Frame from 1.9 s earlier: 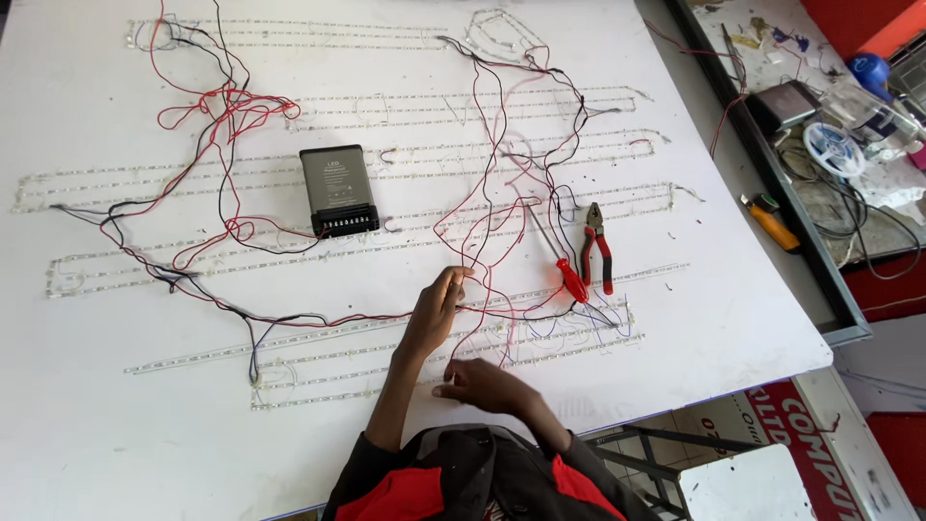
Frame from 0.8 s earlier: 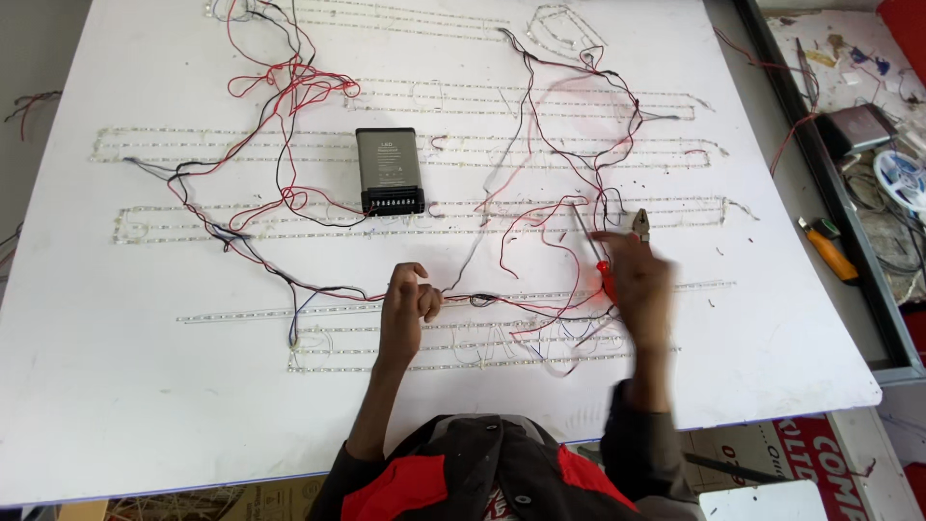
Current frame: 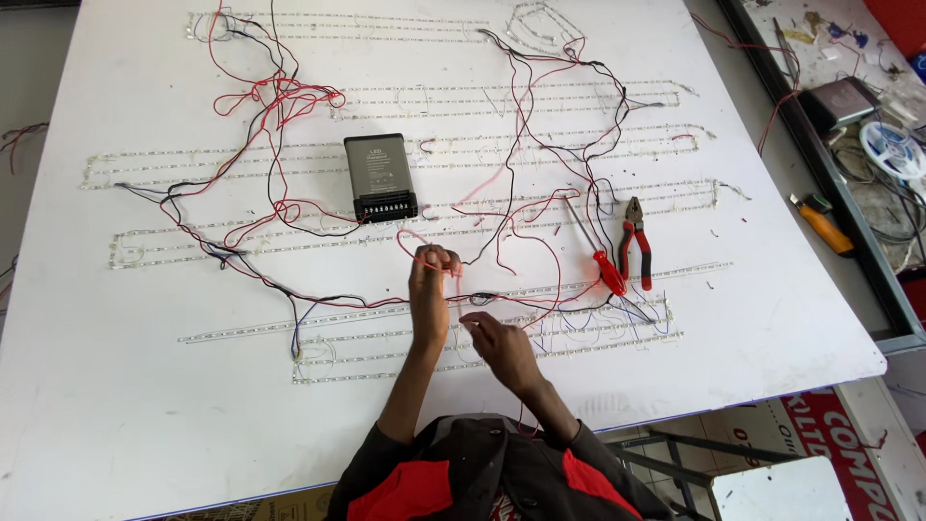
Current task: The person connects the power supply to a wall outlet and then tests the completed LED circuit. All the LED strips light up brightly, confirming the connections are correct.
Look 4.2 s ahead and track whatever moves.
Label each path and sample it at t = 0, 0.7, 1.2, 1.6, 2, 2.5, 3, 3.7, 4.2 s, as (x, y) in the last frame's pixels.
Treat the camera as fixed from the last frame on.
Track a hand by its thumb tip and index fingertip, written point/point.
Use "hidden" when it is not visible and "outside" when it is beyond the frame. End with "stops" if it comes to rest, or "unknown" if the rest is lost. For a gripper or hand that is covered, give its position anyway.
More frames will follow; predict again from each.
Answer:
red and black pliers: (634, 239) (634, 239) (634, 239) (634, 239) (634, 239) (635, 234) (632, 236) (590, 192) (454, 242)
long red wire lead: (521, 408) (591, 366) (623, 416) (618, 414) (625, 402) (593, 382) (584, 382) (565, 382) (563, 382)
long black wire lead: (511, 185) (521, 197) (497, 185) (503, 179) (507, 195) (487, 191) (501, 186) (497, 195) (489, 190)
left hand: (429, 253)/(444, 261) (479, 283)/(495, 292) (394, 247)/(404, 251) (414, 259)/(428, 247) (431, 253)/(450, 251) (430, 254)/(451, 264) (433, 256)/(446, 250) (431, 240)/(450, 244) (436, 242)/(449, 250)
right hand: (470, 334)/(463, 328) (529, 282)/(517, 271) (485, 316)/(474, 309) (522, 299)/(510, 287) (483, 330)/(472, 322) (607, 237)/(635, 250) (590, 256)/(636, 245) (586, 212)/(571, 203) (470, 270)/(483, 271)

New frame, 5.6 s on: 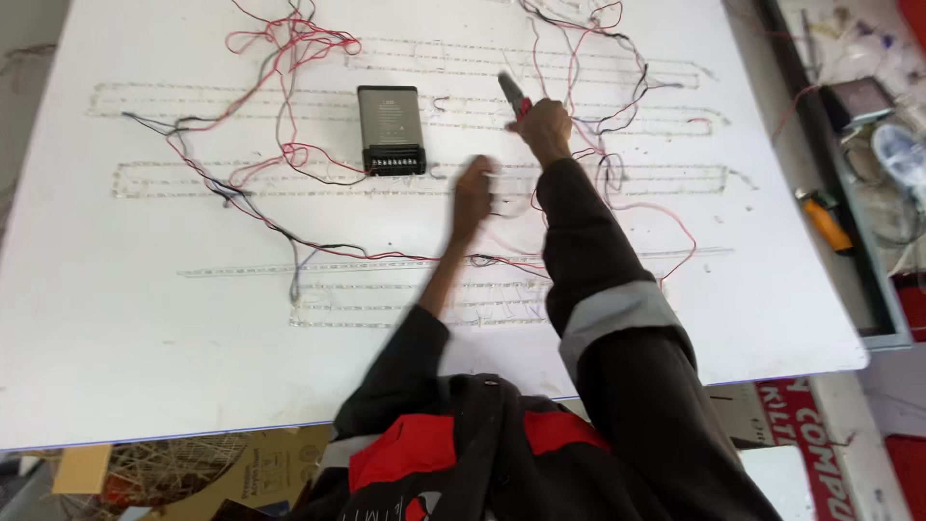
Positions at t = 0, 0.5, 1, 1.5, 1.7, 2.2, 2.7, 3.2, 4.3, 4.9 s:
red and black pliers: (522, 106) (478, 193) (479, 202) (495, 210) (491, 207) (514, 189) (504, 204) (487, 179) (468, 171) (498, 86)
long red wire lead: (532, 269) (571, 263) (570, 286) (576, 305) (574, 302) (569, 294) (543, 305) (524, 292) (478, 229) (521, 274)
long black wire lead: hidden (540, 143) (519, 148) (510, 139) (516, 144) (517, 130) (511, 115) (512, 122) (515, 128) (486, 159)
left hand: (487, 161)/(505, 159) (450, 145)/(455, 147) (456, 155)/(464, 176) (458, 194)/(472, 201) (433, 187)/(451, 207) (421, 166)/(440, 173) (479, 176)/(488, 178) (473, 167)/(481, 190) (437, 161)/(445, 168) (427, 184)/(431, 182)
right hand: (497, 128)/(533, 123) (454, 204)/(464, 189) (444, 220)/(460, 215) (453, 222)/(463, 220) (458, 211)/(466, 208) (503, 173)/(488, 175) (483, 219)/(491, 219) (472, 193)/(487, 199) (449, 165)/(464, 167) (478, 97)/(499, 81)

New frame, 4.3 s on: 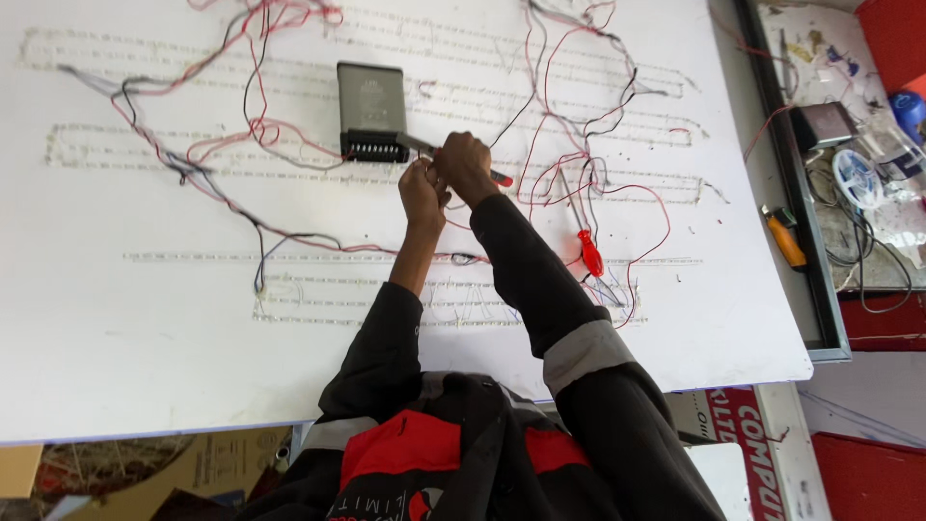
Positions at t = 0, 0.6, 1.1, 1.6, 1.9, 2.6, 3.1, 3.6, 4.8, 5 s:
red and black pliers: (451, 159) (488, 73) (481, 77) stops
long red wire lead: (463, 226) (504, 274) (505, 258) (508, 264) (505, 262) (499, 249) (500, 252) (499, 261) stops
long black wire lead: (509, 122) (474, 150) (482, 136) (485, 124) (471, 128) stops
left hand: (423, 149)/(432, 158) (410, 172)/(414, 169) (392, 172)/(392, 167) (374, 172)/(397, 182) (367, 171)/(375, 176) (368, 164)/(386, 184) (364, 164)/(380, 188) (368, 166)/(381, 191) (371, 161)/(388, 186) (370, 160)/(387, 186)
right hand: (434, 153)/(448, 156) (468, 81)/(491, 65) (398, 215)/(407, 205) (425, 186)/(415, 197) (399, 180)/(398, 186) (388, 162)/(394, 180) (383, 154)/(394, 175) (382, 157)/(392, 177) (373, 157)/(388, 172) (374, 157)/(387, 172)

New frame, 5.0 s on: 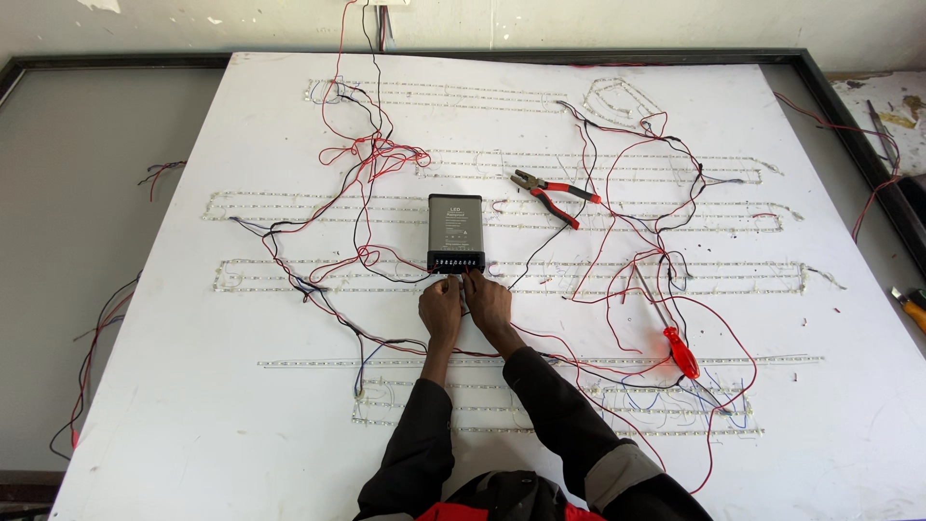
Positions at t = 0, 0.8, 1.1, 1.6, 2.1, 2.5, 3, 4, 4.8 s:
long black wire lead: (544, 243) (542, 237) (539, 236) (537, 241) (539, 237) (534, 238) (512, 267) (524, 280) (532, 266)
left hand: (452, 276)/(468, 297) (451, 276)/(462, 301) (451, 279)/(458, 304) (451, 280)/(457, 306) (451, 278)/(456, 304) (448, 277)/(455, 301) (442, 276)/(440, 308) (452, 276)/(447, 242) (438, 275)/(454, 292)

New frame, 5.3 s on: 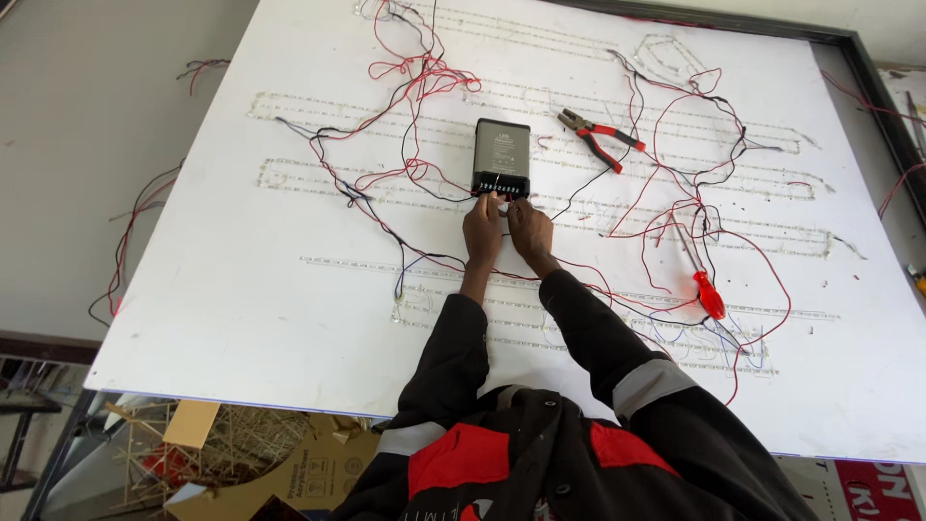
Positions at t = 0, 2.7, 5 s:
right hand: (506, 200)/(511, 209) outside unknown

